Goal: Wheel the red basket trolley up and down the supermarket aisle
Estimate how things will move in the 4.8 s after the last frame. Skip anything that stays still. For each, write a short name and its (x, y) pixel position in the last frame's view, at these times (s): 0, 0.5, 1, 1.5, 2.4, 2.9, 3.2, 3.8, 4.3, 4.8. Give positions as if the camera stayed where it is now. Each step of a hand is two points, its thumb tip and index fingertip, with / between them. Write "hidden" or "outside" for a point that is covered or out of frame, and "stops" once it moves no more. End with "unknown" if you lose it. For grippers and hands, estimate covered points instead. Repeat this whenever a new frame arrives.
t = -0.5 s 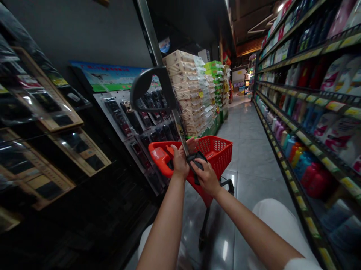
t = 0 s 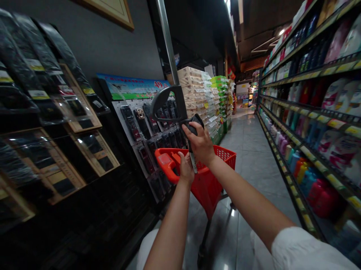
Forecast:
red basket trolley: (202, 174) (201, 176) (199, 176) (200, 175) (200, 171) (201, 164) (201, 163) (206, 162) (210, 160) (211, 160)
dark grey cleaning cloth: (195, 126) (196, 139) (187, 111) (158, 114) (199, 159) (203, 175) (206, 179) (211, 179) (212, 192) (217, 189)
left hand: (179, 150)/(196, 148) (179, 150)/(196, 147) (179, 152)/(196, 147) (178, 151)/(196, 147) (179, 149)/(198, 144) (196, 157)/(201, 157) (202, 154)/(205, 156) (211, 148)/(212, 151) (211, 148)/(211, 150) (216, 147)/(215, 149)
right hand: (191, 139)/(181, 127) (197, 147)/(189, 132) (187, 122)/(173, 108) (167, 130)/(149, 130) (201, 168)/(192, 157) (205, 185)/(197, 173) (205, 184)/(208, 170) (211, 185)/(213, 171) (211, 195)/(216, 183) (217, 191)/(221, 180)

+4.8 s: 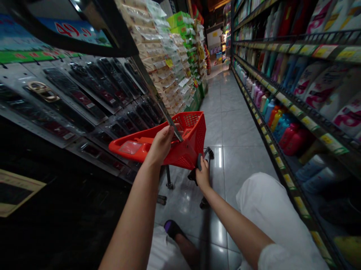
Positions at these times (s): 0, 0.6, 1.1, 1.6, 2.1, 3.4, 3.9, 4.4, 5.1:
red basket trolley: (176, 144) (174, 146) (176, 146) (181, 149) (180, 149) hidden hidden (178, 153) (179, 147)
dark grey cleaning cloth: (197, 167) (201, 149) (202, 146) (218, 130) (215, 128) (190, 123) (194, 123) (198, 126) (220, 118)
left hand: (176, 124)/(180, 126) (159, 140)/(164, 139) (167, 135)/(170, 140) (181, 136)/(182, 130) (169, 136)/(169, 136) unknown
right hand: (197, 169)/(200, 156) (201, 154)/(200, 133) (204, 155)/(197, 136) (220, 138)/(211, 119) (215, 138)/(209, 116) (198, 133)/(185, 120) (195, 128)/(186, 127) (204, 139)/(191, 126) (222, 123)/(226, 105)

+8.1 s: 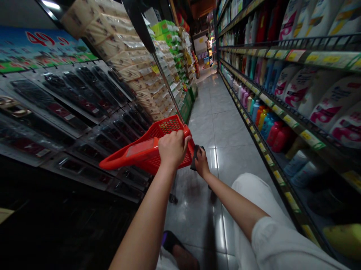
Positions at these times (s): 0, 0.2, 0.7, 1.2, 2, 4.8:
red basket trolley: (158, 149) (159, 148) (166, 144) (168, 143) (171, 149) (181, 147)
dark grey cleaning cloth: (195, 157) (193, 153) (197, 157) (198, 154) (194, 154) (177, 184)
left hand: (190, 135)/(181, 138) (192, 135)/(183, 138) (197, 133)/(187, 137) (200, 131)/(190, 134) (188, 138)/(180, 137) (187, 141)/(185, 127)
right hand: (194, 156)/(195, 146) (193, 156)/(197, 145) (194, 160)/(202, 151) (196, 157)/(203, 149) (194, 157)/(199, 145) (176, 183)/(179, 174)

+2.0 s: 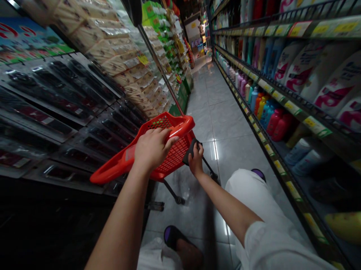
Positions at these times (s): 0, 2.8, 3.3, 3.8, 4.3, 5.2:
red basket trolley: (161, 150) (171, 147) (174, 145) (178, 143) (181, 140) (184, 138)
dark grey cleaning cloth: (191, 151) (176, 183) (179, 174) (182, 165) (186, 155) (178, 166)
left hand: (179, 136)/(172, 135) (178, 140)/(175, 125) (194, 131)/(188, 117) (181, 144)/(177, 127) (193, 130)/(188, 117) (193, 130)/(190, 116)
right hand: (191, 154)/(195, 141) (175, 181)/(177, 172) unknown

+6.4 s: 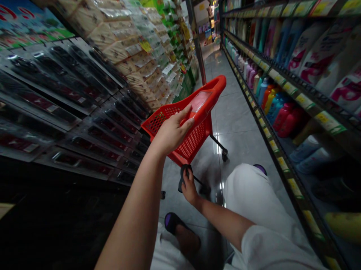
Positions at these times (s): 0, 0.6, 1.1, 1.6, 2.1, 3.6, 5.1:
red basket trolley: (182, 129) (179, 131) (180, 129) (178, 132) (178, 132) (152, 150) (142, 158)
dark grey cleaning cloth: (184, 176) (193, 161) (176, 174) (170, 163) (168, 174) (196, 116) (179, 127)
left hand: (195, 120)/(194, 105) (194, 122)/(193, 108) (192, 122)/(191, 108) (190, 124)/(186, 106) (187, 126)/(182, 110) (157, 145)/(162, 128) (145, 153)/(160, 160)
right hand: (184, 185)/(182, 169) (192, 164)/(194, 153) (174, 177)/(181, 162) (165, 176)/(169, 157) (166, 185)/(166, 165) (203, 127)/(190, 108) (187, 136)/(168, 126)

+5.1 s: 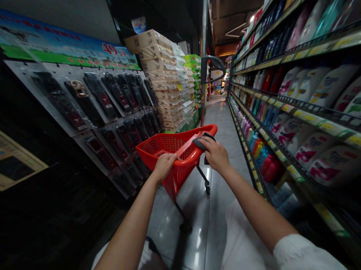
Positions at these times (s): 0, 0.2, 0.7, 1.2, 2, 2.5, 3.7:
red basket trolley: (172, 157) (171, 158) (172, 157) (173, 158) (177, 158) (180, 159) (190, 162)
dark grey cleaning cloth: (203, 144) (205, 144) (206, 149) (215, 147) (226, 143) (227, 142) (214, 157)
left hand: (177, 154)/(181, 163) (181, 152)/(182, 163) (185, 151)/(186, 161) (187, 154)/(190, 152) (201, 153)/(200, 148) (197, 157)/(198, 156) (193, 186)/(190, 191)
right hand: (207, 151)/(196, 141) (209, 152)/(199, 142) (209, 158)/(200, 144) (217, 155)/(207, 144) (227, 154)/(221, 137) (226, 153)/(220, 138) (216, 165)/(205, 158)

